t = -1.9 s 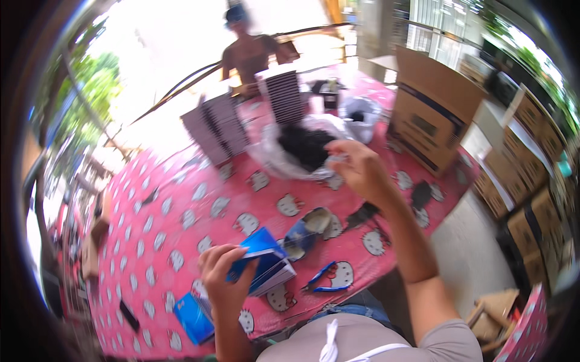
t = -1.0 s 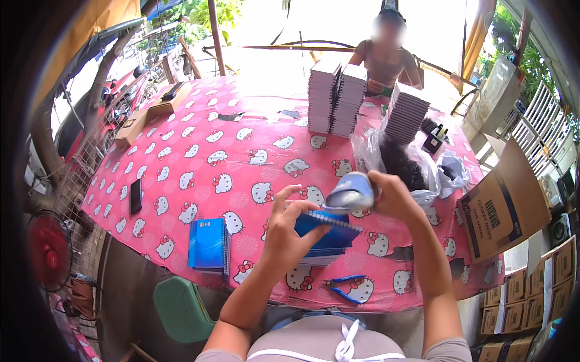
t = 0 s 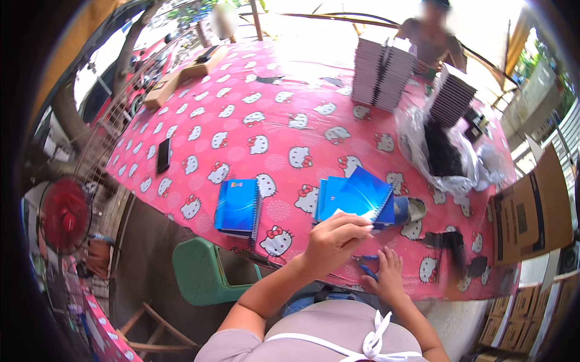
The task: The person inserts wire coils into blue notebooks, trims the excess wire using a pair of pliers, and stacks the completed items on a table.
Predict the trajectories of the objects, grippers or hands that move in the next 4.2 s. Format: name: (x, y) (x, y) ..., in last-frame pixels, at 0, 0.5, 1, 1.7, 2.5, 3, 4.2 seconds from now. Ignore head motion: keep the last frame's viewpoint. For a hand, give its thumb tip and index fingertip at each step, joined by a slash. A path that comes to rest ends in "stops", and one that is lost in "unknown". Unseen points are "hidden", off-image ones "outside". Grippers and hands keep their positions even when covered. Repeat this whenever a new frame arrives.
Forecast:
blue-handled pliers: (366, 265) (387, 257) (368, 262) stops
blue notebook: (358, 197) (361, 202) (240, 199) (244, 209) (243, 208) (235, 200) (235, 200)
blue notebook: (333, 188) (333, 188) (333, 188) (333, 188) (333, 188) (333, 188) (370, 208)
black wire coil: (382, 205) (386, 212) (250, 204) (246, 209) (250, 209) (242, 202) hidden
left hand: (368, 235)/(366, 228) (363, 237)/(365, 232) (219, 207)/(218, 215) (201, 229)/(220, 218) (212, 195)/(236, 196) (184, 185)/(191, 175) (373, 203)/(377, 196)
right hand: (369, 273)/(382, 253) (380, 267)/(387, 247) (356, 272)/(360, 256) (260, 169)/(251, 180) (263, 197)/(263, 194) (336, 225)/(356, 182) (422, 227)/(424, 215)

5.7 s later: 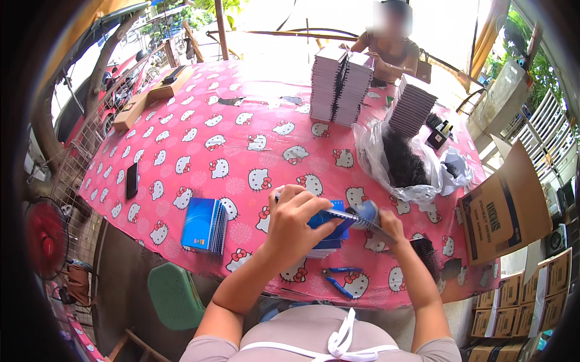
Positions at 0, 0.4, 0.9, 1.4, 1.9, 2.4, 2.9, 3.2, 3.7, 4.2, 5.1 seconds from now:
blue slipper: (365, 215) (410, 181) (337, 181) (365, 218) (358, 223) stops
blue-handled pliers: (340, 279) (340, 279) (340, 279) (340, 279) (343, 278) (328, 274) (339, 282) stops
blue notebook: (322, 219) (323, 226) (306, 227) (304, 229) (301, 225) (285, 223) (200, 226) stops
blue notebook: hidden hidden hidden hidden (307, 227) (307, 227) (307, 227) (307, 227) (320, 233) (318, 235) (313, 235)
black wire coil: (364, 223) (363, 226) (326, 214) (322, 204) (323, 229) (308, 218) (218, 226) hidden hidden hidden hidden
black wire coil: hidden hidden hidden hidden hidden hidden hidden (418, 245) (373, 236) (371, 231) (344, 233)
left hand: (332, 222)/(327, 207) (332, 223)/(322, 206) (295, 211)/(287, 190) (299, 211)/(292, 201) (313, 252)/(311, 247) (275, 235)/(268, 230) (222, 214)/(214, 186) (301, 196)/(300, 179) (314, 224)/(317, 215) (319, 230)/(318, 217) (324, 233)/(319, 220)
right hand: (367, 225)/(374, 207) (369, 197)/(372, 181) (348, 189)/(346, 171) (373, 226)/(377, 211) (336, 285)/(347, 261) (331, 282)/(331, 272) (412, 252)/(418, 251) (412, 249)/(417, 243) (371, 247)/(374, 223) (364, 233)/(363, 219) (342, 232)/(348, 224)

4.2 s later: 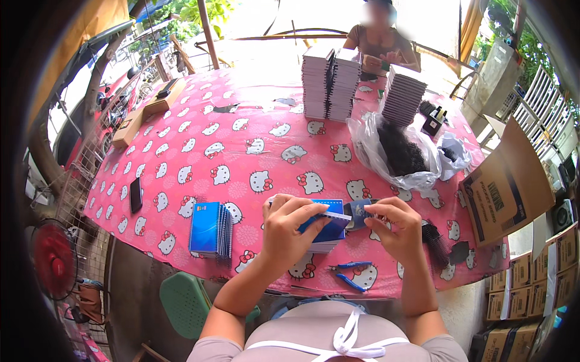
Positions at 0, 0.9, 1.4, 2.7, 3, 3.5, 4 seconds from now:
blue slipper: (361, 214) (361, 214) (361, 214) (361, 214) (373, 213) (354, 183) (369, 173)
black wire coil: (376, 217) (349, 221) (378, 215) (382, 220) (375, 227) (348, 214) (342, 207)
left hand: (325, 221)/(322, 207) (329, 223)/(323, 211) (327, 224)/(323, 212) (330, 220)/(328, 206) (323, 223)/(318, 208) (328, 218)/(319, 204) (297, 211)/(289, 193)
right hand: (369, 221)/(367, 206) (347, 221)/(352, 212) (359, 208)/(365, 187) (394, 208)/(403, 155) (381, 225)/(380, 197) (370, 193)/(370, 172) (347, 190)/(340, 168)

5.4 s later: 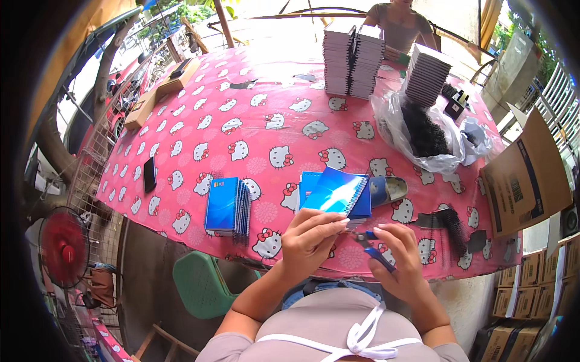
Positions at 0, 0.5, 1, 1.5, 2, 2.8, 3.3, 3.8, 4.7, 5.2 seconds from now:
blue notebook: (334, 194) (269, 188) (219, 202) stops
blue notebook: (311, 186) (311, 186) (311, 186) (351, 195) (352, 200) (352, 196) (350, 196) (350, 196) (352, 198) (355, 197)
black wire coil: (355, 197) (252, 170) (234, 201) hidden hidden hidden hidden hidden hidden hidden
black wire coil: hidden hidden hidden (442, 214) (407, 190) (392, 183) (379, 186) (383, 183) (376, 188) (412, 207)
left hand: (339, 228)/(344, 220) (235, 205)/(226, 215) (227, 188)/(212, 179) (348, 187)/(349, 175) (357, 190)/(355, 179) (361, 188)/(355, 176) (360, 189)/(353, 177) (358, 191)/(354, 180) (353, 194)/(349, 183) (359, 198)/(354, 182)
right hand: (370, 260)/(376, 233) (356, 259)/(358, 239) (435, 226)/(442, 227) (431, 212)/(434, 204) (394, 193)/(398, 178) (385, 191)/(385, 174) (372, 228)/(377, 176) (382, 192)/(379, 179) (368, 190)/(377, 177) (384, 205)/(391, 182)

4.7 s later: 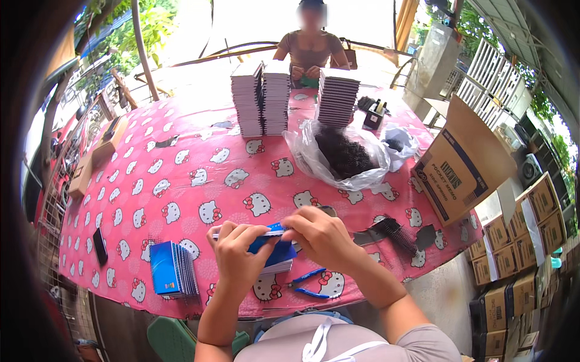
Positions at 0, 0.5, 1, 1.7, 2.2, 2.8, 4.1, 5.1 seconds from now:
blue slipper: (326, 212) (304, 219) (352, 192) (262, 202) (301, 226) stops
blue notebook: (269, 246) (272, 245) (279, 246) (264, 249) (244, 251) (258, 247) hidden hidden
blue notebook: hidden hidden hidden hidden hidden (234, 248) (264, 239) (261, 247)
black wire coil: (290, 232) (330, 240) (314, 234) (268, 233) (258, 230) (274, 249) hidden hidden
left hand: (273, 240)/(265, 232) (277, 243)/(268, 231) (280, 240)/(265, 226) (241, 240)/(230, 221) (248, 253)/(239, 249) (270, 275)/(266, 270) (237, 250)/(223, 228) (267, 247)/(258, 232)
right hand: (283, 235)/(287, 222) (317, 236)/(318, 212) (313, 212)/(304, 201) (284, 208)/(279, 188) (319, 246)/(319, 227) (300, 293)/(298, 271) (288, 233)/(294, 227) (272, 253)/(276, 237)

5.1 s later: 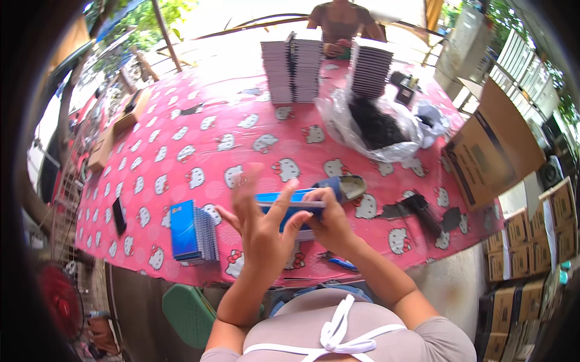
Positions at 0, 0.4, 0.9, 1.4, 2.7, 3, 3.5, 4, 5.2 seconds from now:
blue slipper: (341, 188) (341, 188) (341, 188) (341, 188) (312, 168) (318, 155) (338, 194) stops
blue-handled pliers: (340, 262) (340, 262) (340, 262) (340, 262) (340, 262) (340, 262) (340, 262) (331, 254) (337, 249)
blue notebook: (290, 211) (295, 212) (293, 213) (293, 212) (283, 215) (290, 215) (263, 195) (275, 212) (212, 224)
black wire coil: hidden (407, 204) (348, 200) (337, 201) (300, 202) (312, 201) (292, 185) (296, 210) (199, 207)
left hand: (297, 211)/(288, 195) (306, 210)/(303, 200) (308, 210)/(302, 199) (308, 208)/(301, 196) (278, 204)/(263, 187) (267, 205)/(256, 185) (284, 226)/(277, 227) (296, 235)/(289, 229) (191, 233)/(191, 243)
right hand: (299, 219)/(305, 201) (391, 210)/(392, 201) (340, 201)/(338, 188) (331, 206)/(331, 197) (328, 179)/(328, 165) (319, 173)/(313, 157) (343, 225)/(349, 202) (327, 264)/(330, 239) (333, 255)/(336, 242)

